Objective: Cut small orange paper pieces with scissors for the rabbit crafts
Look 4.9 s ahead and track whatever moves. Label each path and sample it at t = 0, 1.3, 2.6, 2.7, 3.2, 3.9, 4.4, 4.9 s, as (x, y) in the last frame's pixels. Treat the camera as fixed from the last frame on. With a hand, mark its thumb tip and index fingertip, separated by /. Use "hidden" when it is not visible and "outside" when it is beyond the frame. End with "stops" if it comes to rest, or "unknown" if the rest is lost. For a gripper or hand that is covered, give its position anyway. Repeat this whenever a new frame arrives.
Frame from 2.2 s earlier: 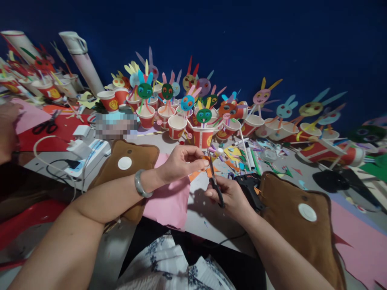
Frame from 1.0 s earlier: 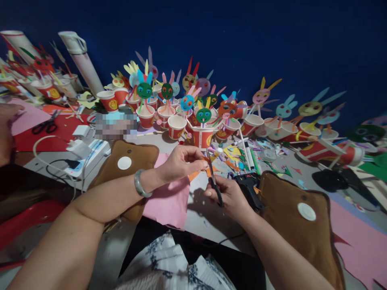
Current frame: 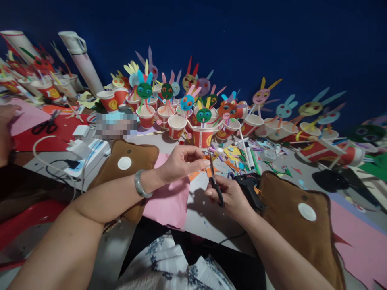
left hand: (210, 161)/(205, 164) (208, 163)/(203, 166) (205, 153)/(201, 162) (209, 159)/(203, 162) (208, 164)/(204, 166) (207, 164)/(201, 165) (206, 164)/(200, 164) (204, 163)/(199, 163)

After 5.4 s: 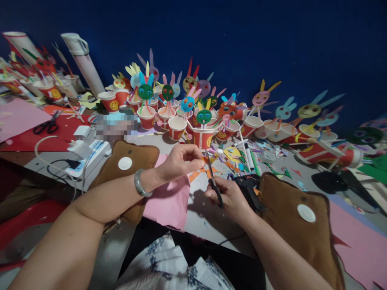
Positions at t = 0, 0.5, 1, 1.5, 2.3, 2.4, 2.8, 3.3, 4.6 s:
black-handled scissors: (213, 178) (213, 178) (213, 177) (213, 176) (243, 170) (243, 171) (242, 171) (241, 170) (245, 172)
small orange paper piece: (205, 160) (204, 159) (204, 159) (204, 157) (213, 173) stops
left hand: (203, 163)/(199, 164) (204, 162)/(199, 163) (203, 161)/(200, 161) (203, 158)/(201, 160) (211, 176)/(206, 179) (211, 177)/(207, 180) (213, 173)/(208, 178) (210, 169)/(208, 174) (216, 177)/(210, 182)
right hand: (200, 191)/(211, 195) (200, 192)/(211, 196) (201, 190)/(212, 196) (201, 187)/(213, 195) (213, 178)/(221, 175) (213, 178)/(220, 175) (215, 177)/(221, 175) (215, 178)/(219, 176) (215, 177)/(222, 175)

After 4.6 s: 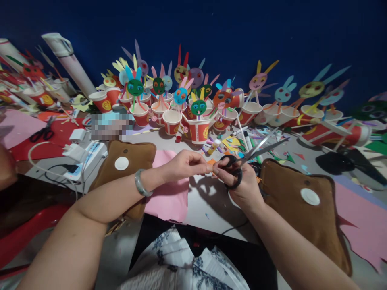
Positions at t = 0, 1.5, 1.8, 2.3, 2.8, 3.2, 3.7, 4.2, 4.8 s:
black-handled scissors: (243, 160) (211, 168) stops
small orange paper piece: (212, 164) (208, 157) (208, 157) (208, 157) (208, 158) (207, 157) (206, 156) (205, 155) (203, 154)
left hand: (213, 169)/(207, 174) (208, 158)/(203, 160) (208, 158)/(203, 160) (207, 158)/(203, 160) (208, 158)/(203, 160) (207, 157)/(203, 160) (206, 155)/(203, 158) (205, 154)/(202, 156) (203, 153)/(200, 155)
right hand: (213, 169)/(220, 166) (198, 184)/(205, 179) (199, 183)/(206, 181) (198, 182)/(206, 181) (198, 182)/(207, 182) (199, 181)/(208, 183) (200, 182)/(208, 183) (200, 182)/(208, 184) (199, 180)/(211, 185)

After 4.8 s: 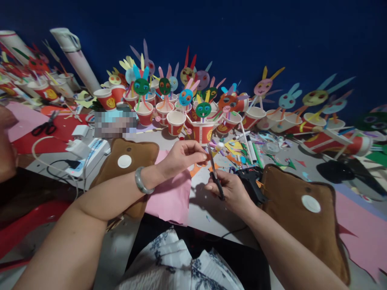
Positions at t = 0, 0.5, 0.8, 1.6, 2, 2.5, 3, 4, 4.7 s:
black-handled scissors: (215, 171) (241, 161) (240, 160) (229, 164) (229, 163) (241, 162) (259, 160) (252, 160) (244, 160)
small orange paper piece: (208, 156) (206, 159) hidden hidden hidden hidden hidden hidden (218, 165)
pink paper sheet: (169, 193) (169, 193) (169, 193) (162, 193) (161, 194) (171, 193) stops
left hand: (208, 155)/(205, 157) (208, 159)/(204, 164) (204, 175)/(200, 178) (172, 172)/(170, 173) (170, 169)/(170, 171) (189, 175)/(189, 170) (202, 167)/(199, 167) (203, 163)/(203, 165) (220, 160)/(216, 161)
right hand: (202, 182)/(213, 188) (220, 164)/(223, 175) (221, 161)/(225, 170) (215, 167)/(223, 174) (216, 167)/(223, 174) (224, 163)/(229, 171) (237, 159)/(239, 165) (227, 162)/(231, 167) (220, 163)/(226, 162)

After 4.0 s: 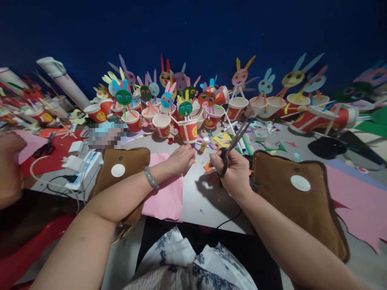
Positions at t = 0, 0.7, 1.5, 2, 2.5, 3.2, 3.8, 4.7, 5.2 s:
black-handled scissors: (230, 149) (225, 151) (231, 147) (230, 151) (208, 159) (205, 158) stops
small orange paper piece: hidden (202, 159) (204, 157) (205, 160) (198, 143) stops
left hand: (193, 159)/(193, 161) (203, 154)/(201, 156) (197, 156)/(200, 157) (207, 161)/(201, 165) (199, 145)/(195, 150) (198, 148)/(194, 152) stops
right hand: (208, 155)/(213, 160) (204, 157)/(210, 155) (207, 155)/(215, 153) (206, 158)/(214, 156) (192, 170)/(202, 167) (191, 170)/(200, 170) (192, 170)/(201, 172) stops

